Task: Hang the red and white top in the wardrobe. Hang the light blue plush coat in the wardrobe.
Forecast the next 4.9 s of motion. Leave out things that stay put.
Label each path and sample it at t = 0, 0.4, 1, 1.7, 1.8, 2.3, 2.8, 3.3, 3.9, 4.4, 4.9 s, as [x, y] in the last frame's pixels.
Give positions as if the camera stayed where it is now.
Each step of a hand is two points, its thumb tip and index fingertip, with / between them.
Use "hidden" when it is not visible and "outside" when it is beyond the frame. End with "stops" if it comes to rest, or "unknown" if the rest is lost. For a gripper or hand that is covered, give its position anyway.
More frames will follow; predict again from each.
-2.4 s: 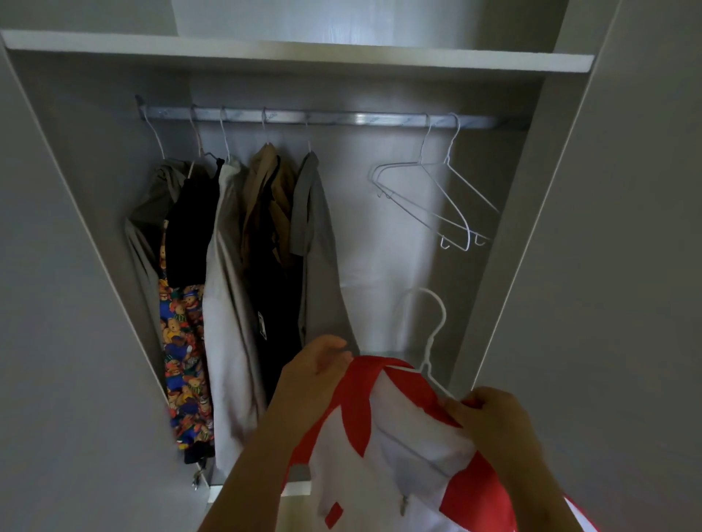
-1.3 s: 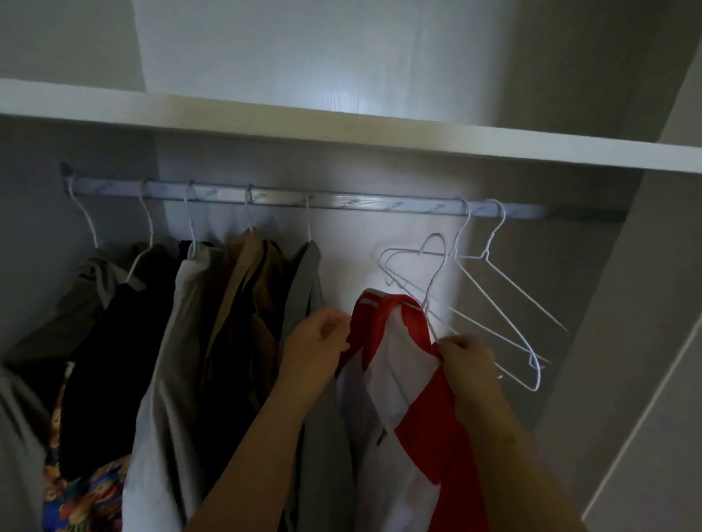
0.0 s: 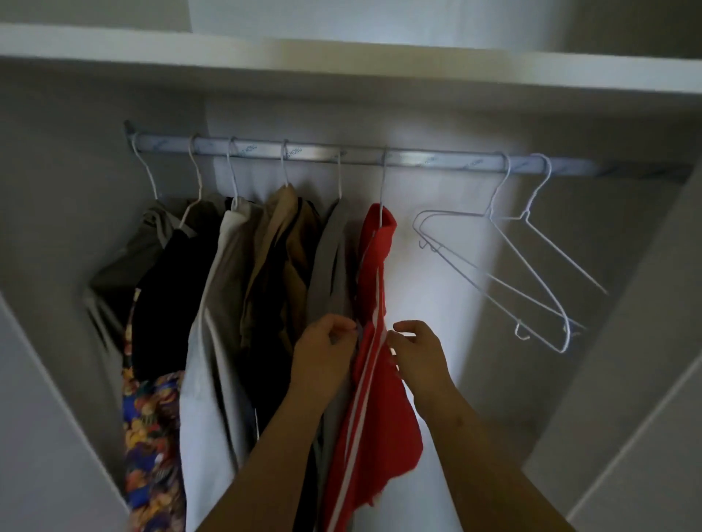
left hand: [351, 327]/[358, 324] outside outside unknown
right hand: [387, 330]/[387, 326] outside unknown

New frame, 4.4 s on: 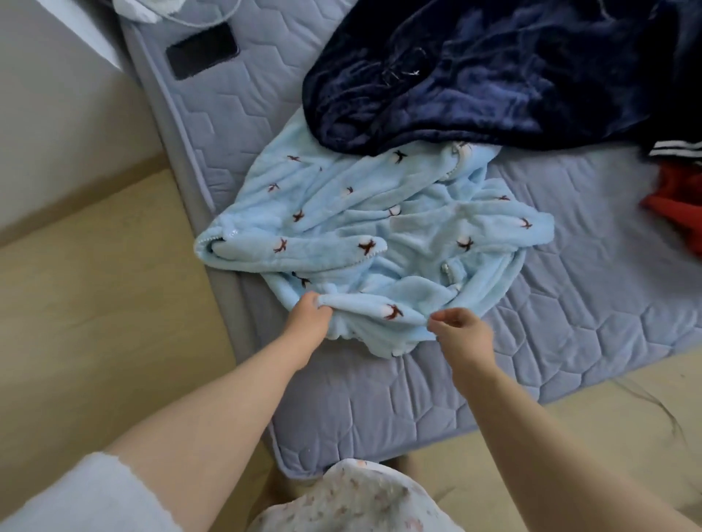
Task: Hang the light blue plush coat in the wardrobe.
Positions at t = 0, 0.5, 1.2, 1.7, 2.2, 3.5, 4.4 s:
light blue plush coat: [378, 236] [324, 206] hidden [185, 327] [137, 394] outside outside
left hand: [323, 299]/[328, 297] [75, 211]/[116, 186] unknown
right hand: [431, 320]/[430, 317] [290, 362]/[331, 283] unknown

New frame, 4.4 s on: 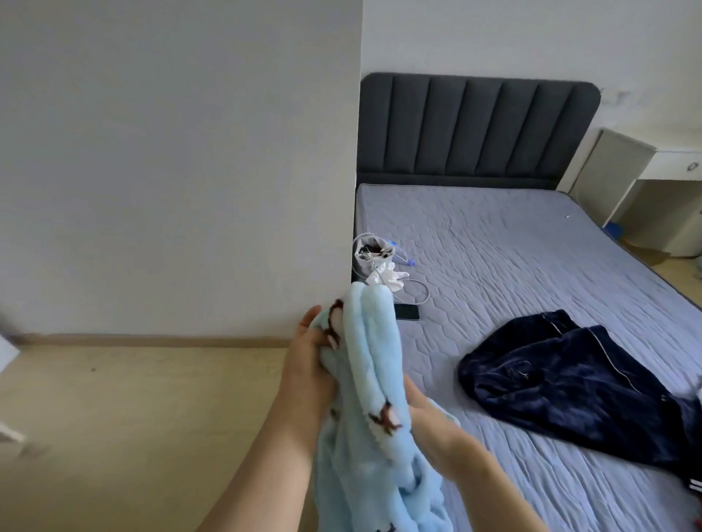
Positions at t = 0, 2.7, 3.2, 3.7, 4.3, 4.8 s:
light blue plush coat: [373, 428] outside outside outside outside outside
right hand: [369, 393]/[367, 375] outside outside outside outside outside

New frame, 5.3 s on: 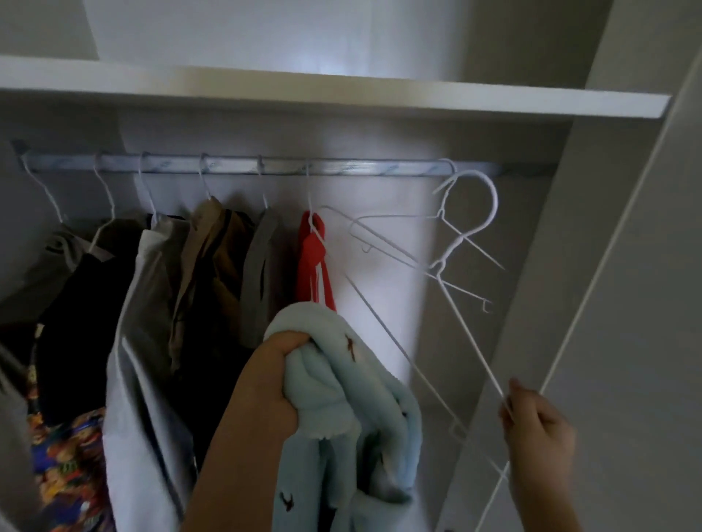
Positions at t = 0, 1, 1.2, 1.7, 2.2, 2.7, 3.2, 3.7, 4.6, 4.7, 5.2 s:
light blue plush coat: [346, 422] [490, 505] [455, 496] outside outside outside outside outside [345, 503] [333, 505] outside
white wire hanger: [428, 296] [479, 281] [448, 277] [464, 358] [443, 457] [478, 473] [433, 484] [471, 432] [393, 301] [376, 303] [289, 351]
left hand: [301, 332]/[332, 333] [468, 397]/[448, 367] [411, 360]/[411, 372] [393, 400]/[387, 400] [244, 389]/[233, 401] [261, 389]/[221, 397] [370, 388]/[340, 373] [432, 429]/[398, 373] [355, 372]/[344, 369] [349, 377]/[330, 370] [240, 409]/[245, 442]
right hand: [507, 381]/[494, 410] [573, 398]/[590, 451] [544, 394]/[561, 453] [528, 375]/[526, 359] [484, 422]/[512, 465] [518, 434]/[539, 488] [438, 412]/[452, 466] [491, 361]/[500, 421] [386, 506]/[372, 516] [391, 501]/[377, 507] [506, 364]/[451, 391]

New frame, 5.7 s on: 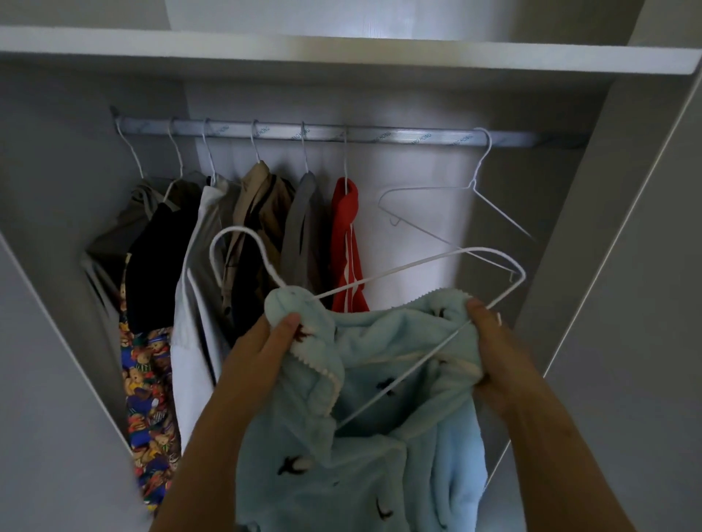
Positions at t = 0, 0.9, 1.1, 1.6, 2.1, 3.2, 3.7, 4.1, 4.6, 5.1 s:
light blue plush coat: [367, 428] [348, 432] [354, 429] [362, 433] [355, 442] [383, 440] [396, 457] [418, 467] outside outside
white wire hanger: [318, 302] [273, 339] [289, 346] [302, 357] [335, 358] [391, 348] [421, 351] [464, 384] [519, 457] [564, 399]
left hand: [296, 307]/[305, 303] [266, 326]/[261, 334] [284, 329]/[280, 337] [297, 345]/[306, 344] [329, 340]/[316, 359] [318, 298]/[321, 291] [373, 322]/[362, 348] [396, 330]/[392, 366] [438, 421]/[435, 413] [492, 417]/[490, 401]
right hand: [465, 298]/[448, 308] [465, 340]/[459, 332] [492, 324]/[492, 316] [485, 345]/[486, 344] [459, 318]/[461, 306] [448, 364]/[448, 375] [477, 332]/[475, 377] [496, 368]/[490, 396] [537, 460]/[536, 494] [577, 442]/[569, 471]

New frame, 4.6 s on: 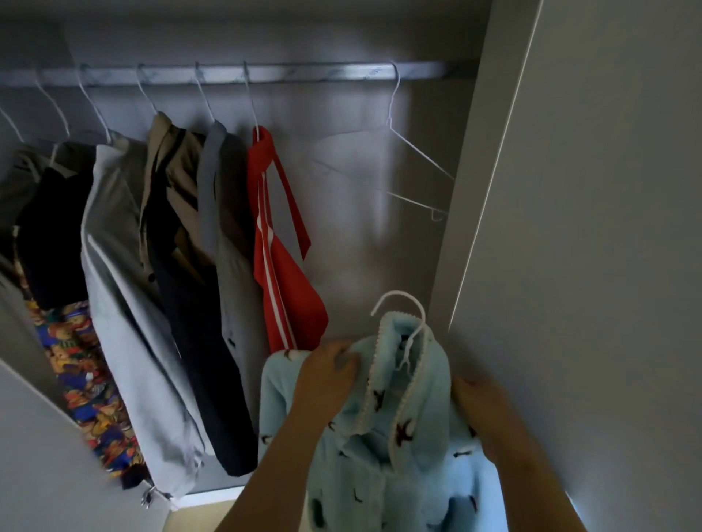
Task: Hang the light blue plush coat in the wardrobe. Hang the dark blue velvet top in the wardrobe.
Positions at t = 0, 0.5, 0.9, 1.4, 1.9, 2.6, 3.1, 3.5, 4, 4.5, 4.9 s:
light blue plush coat: [389, 444] [447, 427] [382, 315] [332, 197] [324, 209] [317, 267] [325, 265] [325, 265] hidden hidden hidden
white wire hanger: [406, 360] [446, 307] [371, 200] [298, 49] [289, 97] [300, 100] [300, 100] hidden hidden hidden hidden
left hand: [353, 346]/[354, 341] [404, 337]/[405, 324] [342, 233]/[350, 228] [267, 139]/[272, 132] [267, 165]/[275, 153] [282, 266]/[282, 251] [304, 439]/[310, 429] outside unknown
right hand: [437, 365]/[439, 393] [468, 344]/[461, 368] [396, 244]/[392, 255] [323, 114]/[322, 120] [319, 146]/[322, 151] [318, 251]/[316, 251] [338, 435]/[336, 436] outside unknown

